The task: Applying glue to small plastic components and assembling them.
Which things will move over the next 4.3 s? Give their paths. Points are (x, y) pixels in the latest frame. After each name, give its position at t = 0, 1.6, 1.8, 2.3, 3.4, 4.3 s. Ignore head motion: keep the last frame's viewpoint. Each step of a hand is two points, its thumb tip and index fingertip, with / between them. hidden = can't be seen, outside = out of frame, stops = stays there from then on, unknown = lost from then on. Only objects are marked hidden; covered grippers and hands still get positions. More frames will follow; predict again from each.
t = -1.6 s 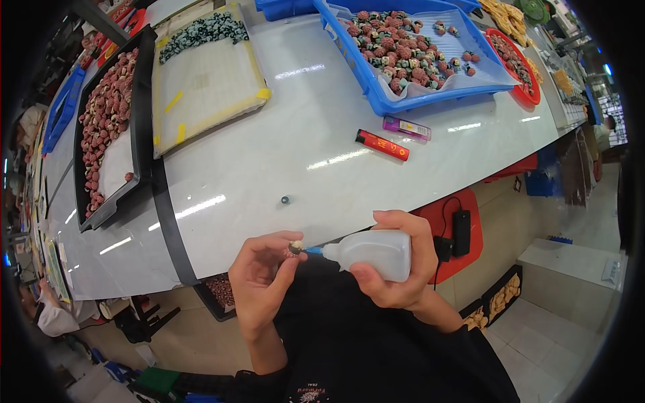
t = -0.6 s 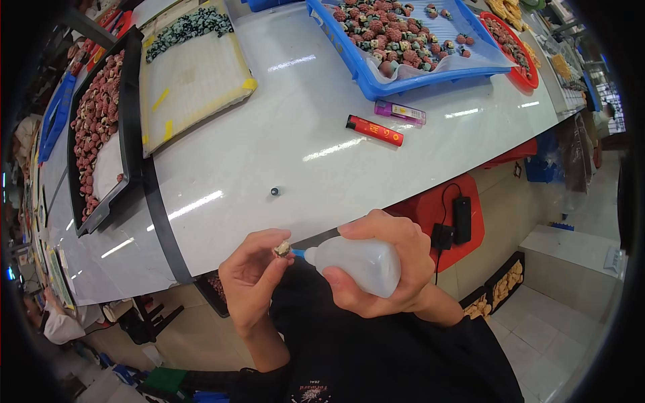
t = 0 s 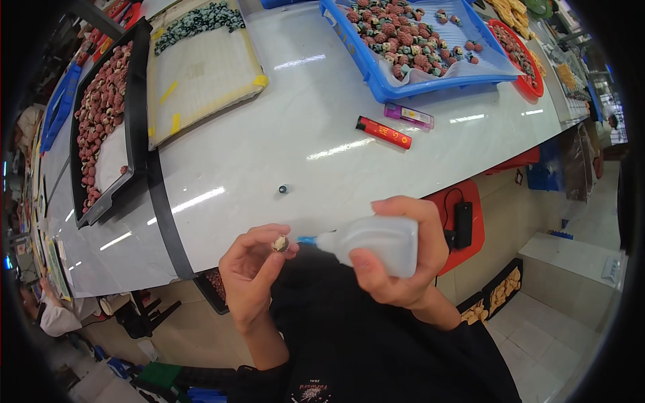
translucent glue bottle with blue nozzle: (375, 245) (297, 135) stops
pink and cream figurine head: (280, 244) (283, 243) (297, 249) (304, 260) (389, 145) hidden
small teal figurine body: (283, 189) (300, 238) (305, 256) (315, 262) hidden hidden
left hand: (281, 256)/(277, 238) (276, 250)/(278, 229) (292, 260)/(291, 231) (304, 269)/(302, 250) (194, 174)/(180, 157) (139, 142)/(140, 120)
right hand: (347, 259)/(377, 210) (312, 237)/(303, 226) (316, 253)/(309, 245) (327, 263)/(320, 261) (385, 164)/(390, 136) (459, 123)/(462, 109)

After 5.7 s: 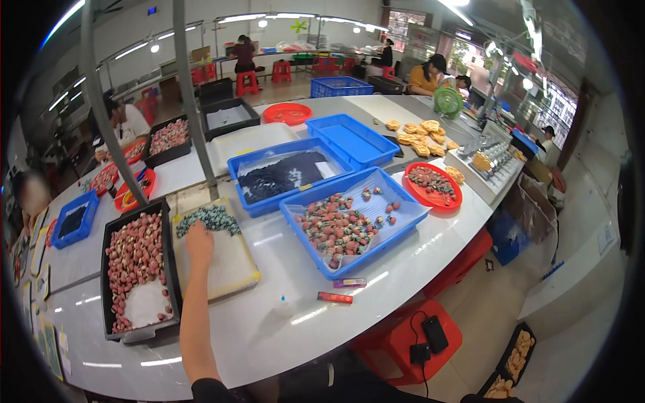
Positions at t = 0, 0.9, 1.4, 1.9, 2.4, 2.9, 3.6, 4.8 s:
translucent glue bottle with blue nozzle: (283, 307) (283, 307) (303, 307) (342, 336) (333, 355) (329, 367) (329, 365) (328, 356)
pink and cream figurine head: hidden hidden hidden (258, 367) (270, 368) (274, 367) (281, 371) (290, 373)
left hand: (207, 233)/(201, 226) (293, 365)/(265, 352) (265, 372)/(261, 354) (268, 366)/(262, 354) (266, 373)/(269, 363) (272, 374)/(267, 360) (281, 378)/(274, 365) (292, 380)/(285, 369)
right hand: (390, 386)/(394, 387) (322, 343)/(332, 332) (300, 315)/(304, 299) (339, 344)/(346, 322) (330, 367)/(331, 345) (326, 381)/(325, 356) (326, 378)/(323, 351) (324, 370)/(331, 336)

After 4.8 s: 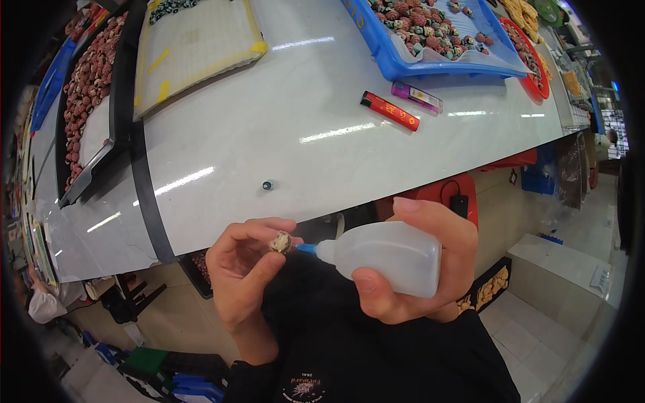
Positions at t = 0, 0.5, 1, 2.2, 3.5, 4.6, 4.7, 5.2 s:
translucent glue bottle with blue nozzle: (385, 258) (352, 133) (283, 126) stops
pink and cream figurine head: (280, 243) (235, 233) (229, 232) (314, 269) (330, 226) hidden hidden hidden
small teal figurine body: (268, 185) (268, 185) (268, 185) (326, 269) (335, 235) hidden hidden hidden
left hand: (282, 259)/(272, 234) (230, 244)/(224, 226) (225, 242)/(220, 220) (312, 283)/(306, 257) (317, 231)/(299, 180) (123, 133)/(118, 118) (121, 130)/(119, 115) (117, 29)/(129, 22)
right hand: (353, 269)/(406, 200) (349, 150)/(371, 115) (312, 174)/(316, 138) (336, 275)/(340, 270) (325, 249)/(324, 212) (457, 122)/(462, 109) (443, 138)/(447, 123) (450, 166)/(443, 156)

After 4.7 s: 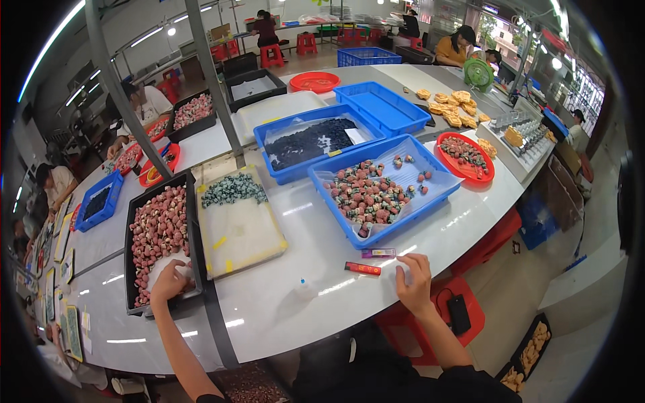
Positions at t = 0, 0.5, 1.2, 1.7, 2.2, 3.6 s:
left hand: (184, 278)/(182, 267) (183, 206)/(190, 202) (228, 202)/(228, 200) (229, 203)/(231, 199) (242, 232)/(242, 228) (285, 349)/(286, 337)
right hand: (403, 269)/(401, 260) (414, 284)/(407, 280) (405, 285)/(399, 283) (403, 281)/(397, 283) (407, 285)/(402, 286) (410, 275)/(403, 273)

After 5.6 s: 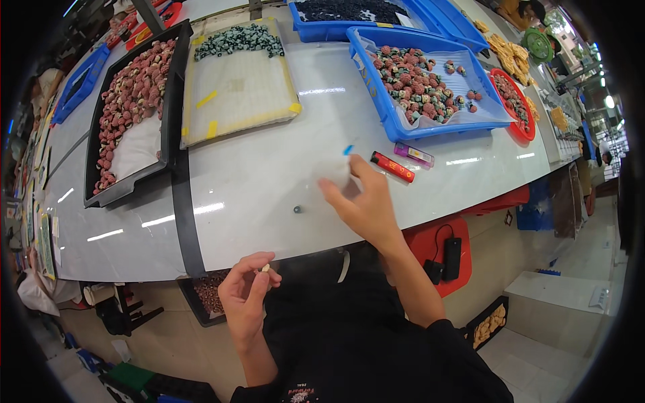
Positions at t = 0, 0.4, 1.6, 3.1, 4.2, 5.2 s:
translucent glue bottle with blue nozzle: (335, 173) (401, 247) (409, 238) (353, 274) (374, 268) (368, 219)
pink and cream figurine head: (264, 268) (268, 262) (265, 253) (282, 257) (293, 260) (272, 249)
left hand: (263, 274)/(263, 260) (269, 267)/(270, 254) (265, 258)/(268, 246) (286, 268)/(279, 241) (292, 266)/(297, 244) (266, 255)/(276, 234)
right hand: (328, 189)/(335, 166) (393, 251)/(398, 245) (398, 241)/(404, 245) (345, 288)/(345, 257) (354, 280)/(368, 243) (358, 236)/(375, 200)

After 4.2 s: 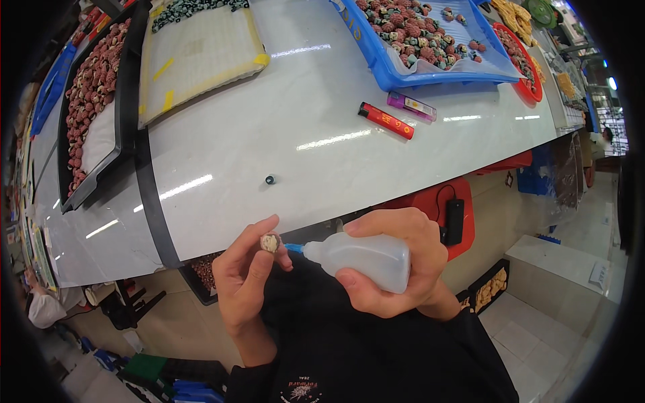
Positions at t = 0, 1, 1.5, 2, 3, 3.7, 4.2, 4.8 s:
translucent glue bottle with blue nozzle: (365, 261) (355, 192) (297, 125) stops
pink and cream figurine head: (269, 243) (244, 231) (235, 229) (239, 230) (289, 252) (300, 253) (307, 253) (350, 190)
small teal figurine body: (270, 180) (270, 180) (270, 180) (270, 180) (300, 255) (312, 255) (319, 269) (366, 204)
left hand: (267, 251)/(273, 221) (236, 239)/(249, 211) (227, 238)/(236, 206) (229, 237)/(240, 210) (288, 267)/(291, 235) (303, 265)/(299, 234) (297, 264)/(302, 212) (267, 215)/(268, 178)
right hand: (341, 272)/(355, 225) (344, 212)/(365, 163) (307, 141)/(316, 101) (286, 185)/(279, 168) (318, 253)/(312, 250) (319, 255)/(319, 252) (315, 286)/(298, 239) (349, 213)/(340, 177)

